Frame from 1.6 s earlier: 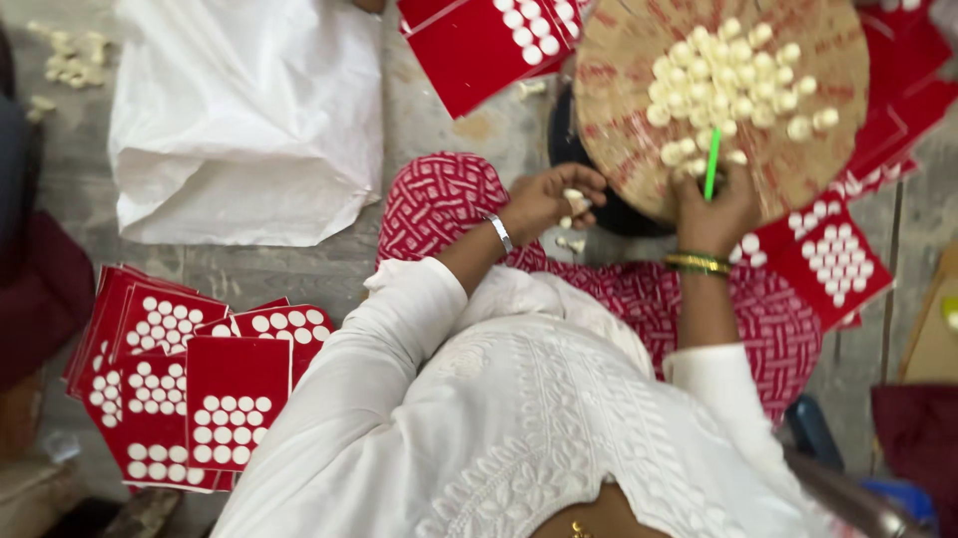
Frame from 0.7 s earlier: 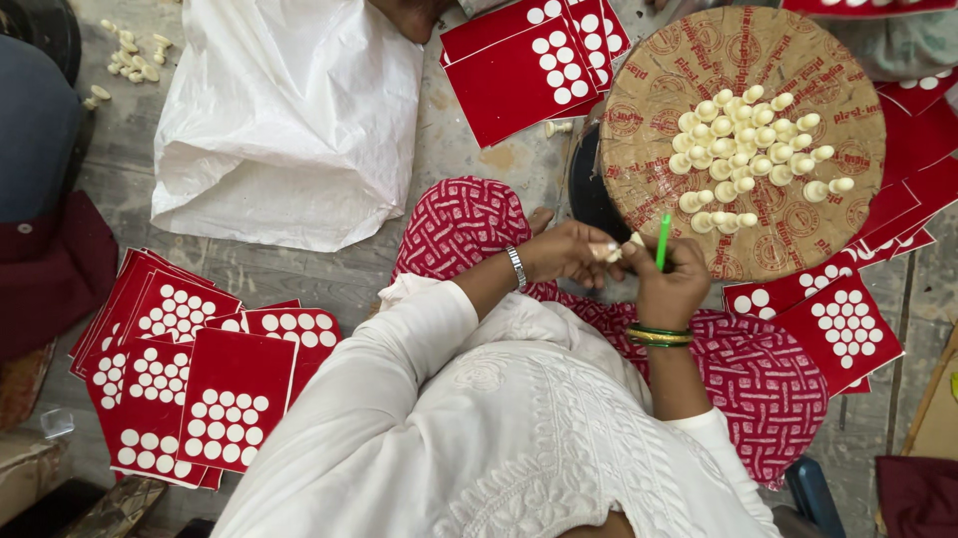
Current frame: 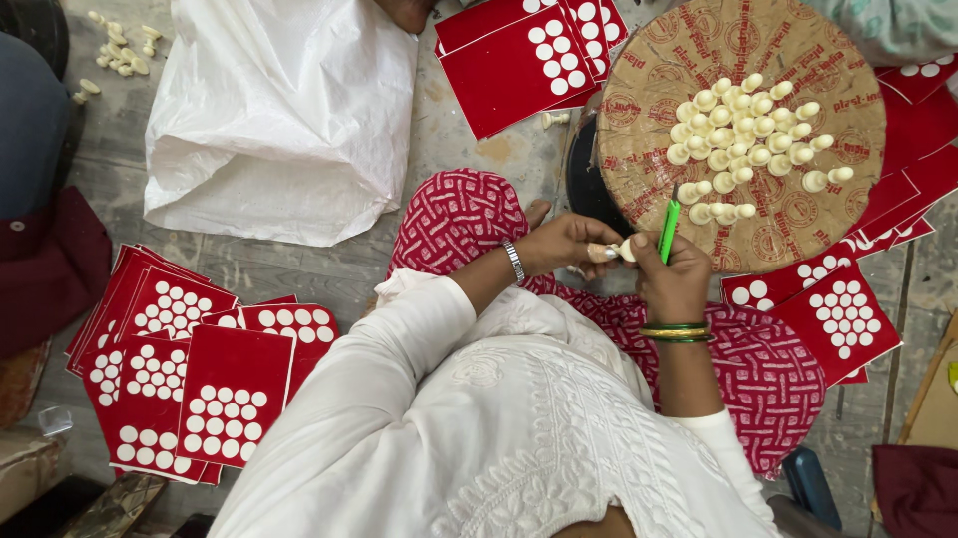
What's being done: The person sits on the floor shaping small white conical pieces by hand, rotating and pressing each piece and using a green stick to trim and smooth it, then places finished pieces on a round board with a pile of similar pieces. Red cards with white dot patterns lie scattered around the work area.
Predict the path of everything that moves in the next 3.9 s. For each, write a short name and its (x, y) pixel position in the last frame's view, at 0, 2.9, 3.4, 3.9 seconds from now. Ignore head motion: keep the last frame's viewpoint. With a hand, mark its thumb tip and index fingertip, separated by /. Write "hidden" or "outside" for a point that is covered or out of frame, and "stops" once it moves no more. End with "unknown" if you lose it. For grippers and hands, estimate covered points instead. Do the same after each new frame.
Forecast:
left hand: (607, 255)/(623, 249) (574, 211)/(572, 224) (575, 209)/(574, 221) (580, 199)/(574, 215)
right hand: (638, 237)/(636, 239) (625, 263)/(629, 264) unknown

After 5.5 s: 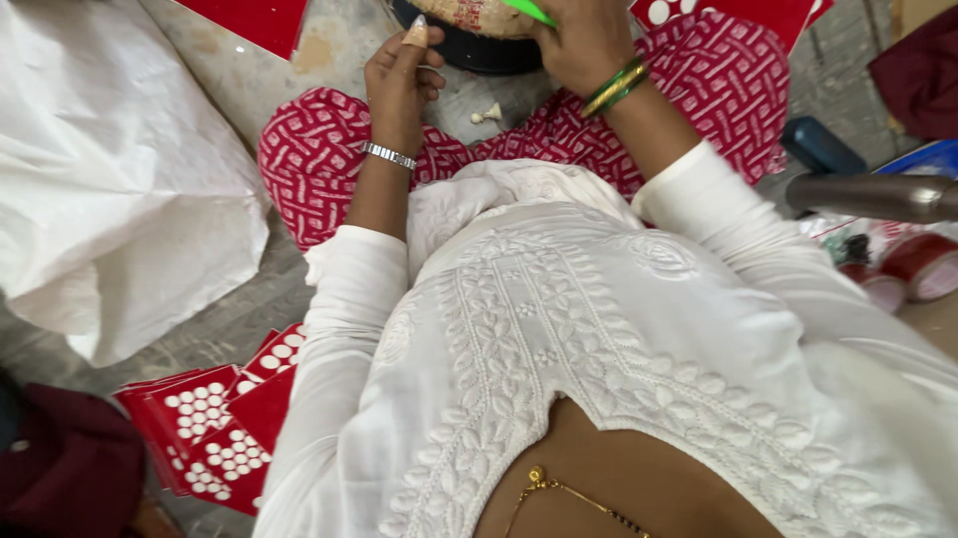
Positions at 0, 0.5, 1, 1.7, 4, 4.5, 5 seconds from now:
green utility knife: (528, 9) outside outside outside outside outside outside
large white woven sack: (117, 187) (117, 187) (74, 183) outside hidden hidden outside
left hand: (416, 31)/(435, 38) (243, 125)/(257, 120) (196, 197)/(166, 186) (162, 37)/(156, 37) unknown
right hand: (534, 19)/(528, 5) (530, 4)/outside outside outside outside outside outside

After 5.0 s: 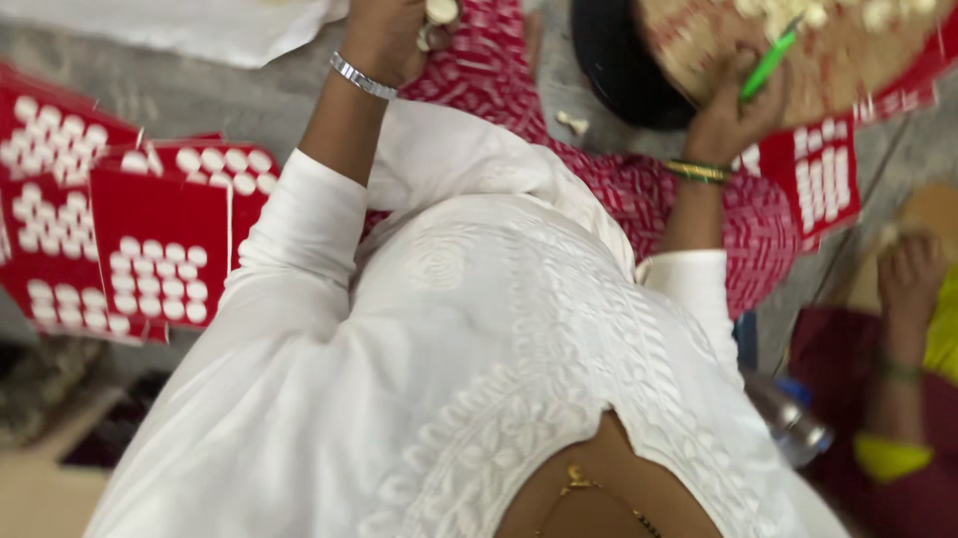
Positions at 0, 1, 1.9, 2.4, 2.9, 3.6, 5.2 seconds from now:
green utility knife: (768, 63) (690, 148) (691, 105) (689, 115) (711, 119) (706, 99) hidden
white chess pawn: hidden (649, 107) (627, 99) (619, 110) (640, 120) (630, 121) hidden
left hand: outside (608, 85)/(603, 105) (619, 91)/(622, 103) (618, 119)/(619, 114) (621, 129)/(628, 101) (619, 114)/(613, 128) (576, 39)/(550, 55)
right hand: (747, 49)/(751, 41) (667, 112)/(662, 123) (640, 102)/(638, 75) (634, 101)/(638, 83) (646, 122)/(661, 102) (649, 115)/(639, 107) (652, 82)/(649, 116)

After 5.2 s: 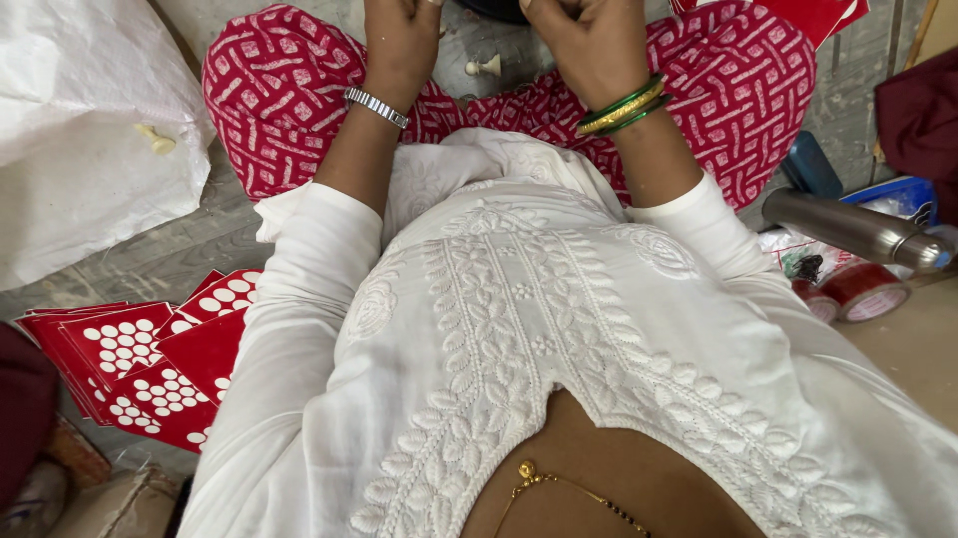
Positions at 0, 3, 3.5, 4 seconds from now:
green utility knife: hidden outside outside (605, 1)
white chess pawn: hidden outside outside (539, 46)
left hand: outside/(429, 13) outside (505, 23)/(501, 10) (515, 47)/(519, 35)
right hand: outside/(547, 27) outside outside (553, 27)/(554, 21)

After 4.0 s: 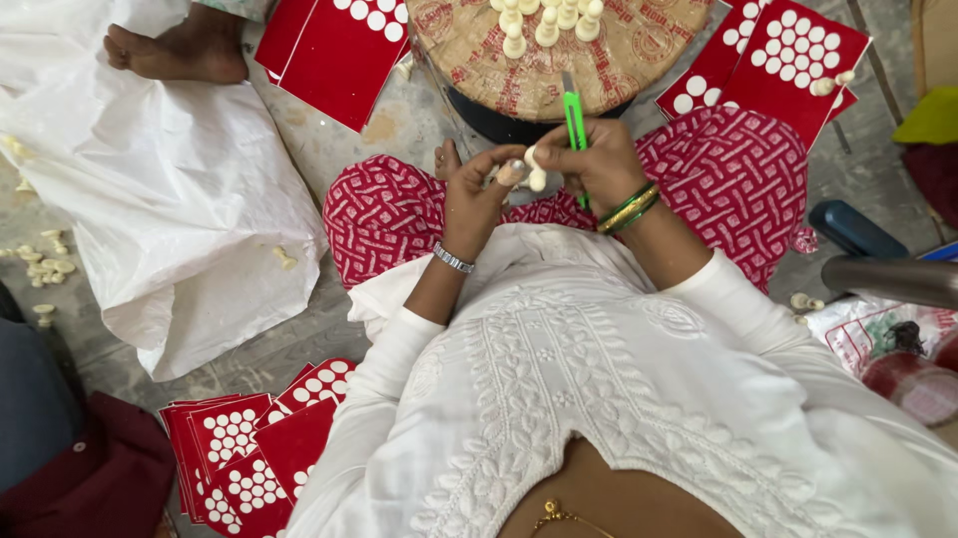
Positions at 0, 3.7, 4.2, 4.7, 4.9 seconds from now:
green utility knife: (575, 129) hidden hidden hidden (565, 81)
white chess pawn: hidden hidden hidden (530, 114) (420, 101)
white chess pawn: hidden hidden hidden (527, 147) (441, 139)

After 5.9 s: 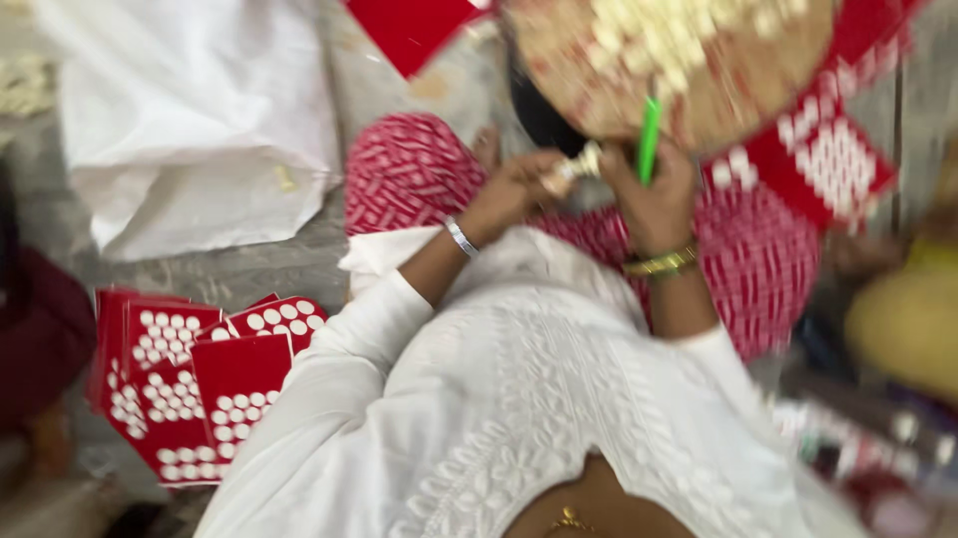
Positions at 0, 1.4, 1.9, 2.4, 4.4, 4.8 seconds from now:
green utility knife: (648, 138) hidden hidden hidden hidden (636, 191)
right hand: (604, 154)/(606, 144) (626, 152)/(623, 158) (615, 164)/(622, 187) (603, 155)/(608, 165) (606, 172)/(599, 189) (598, 183)/(603, 191)

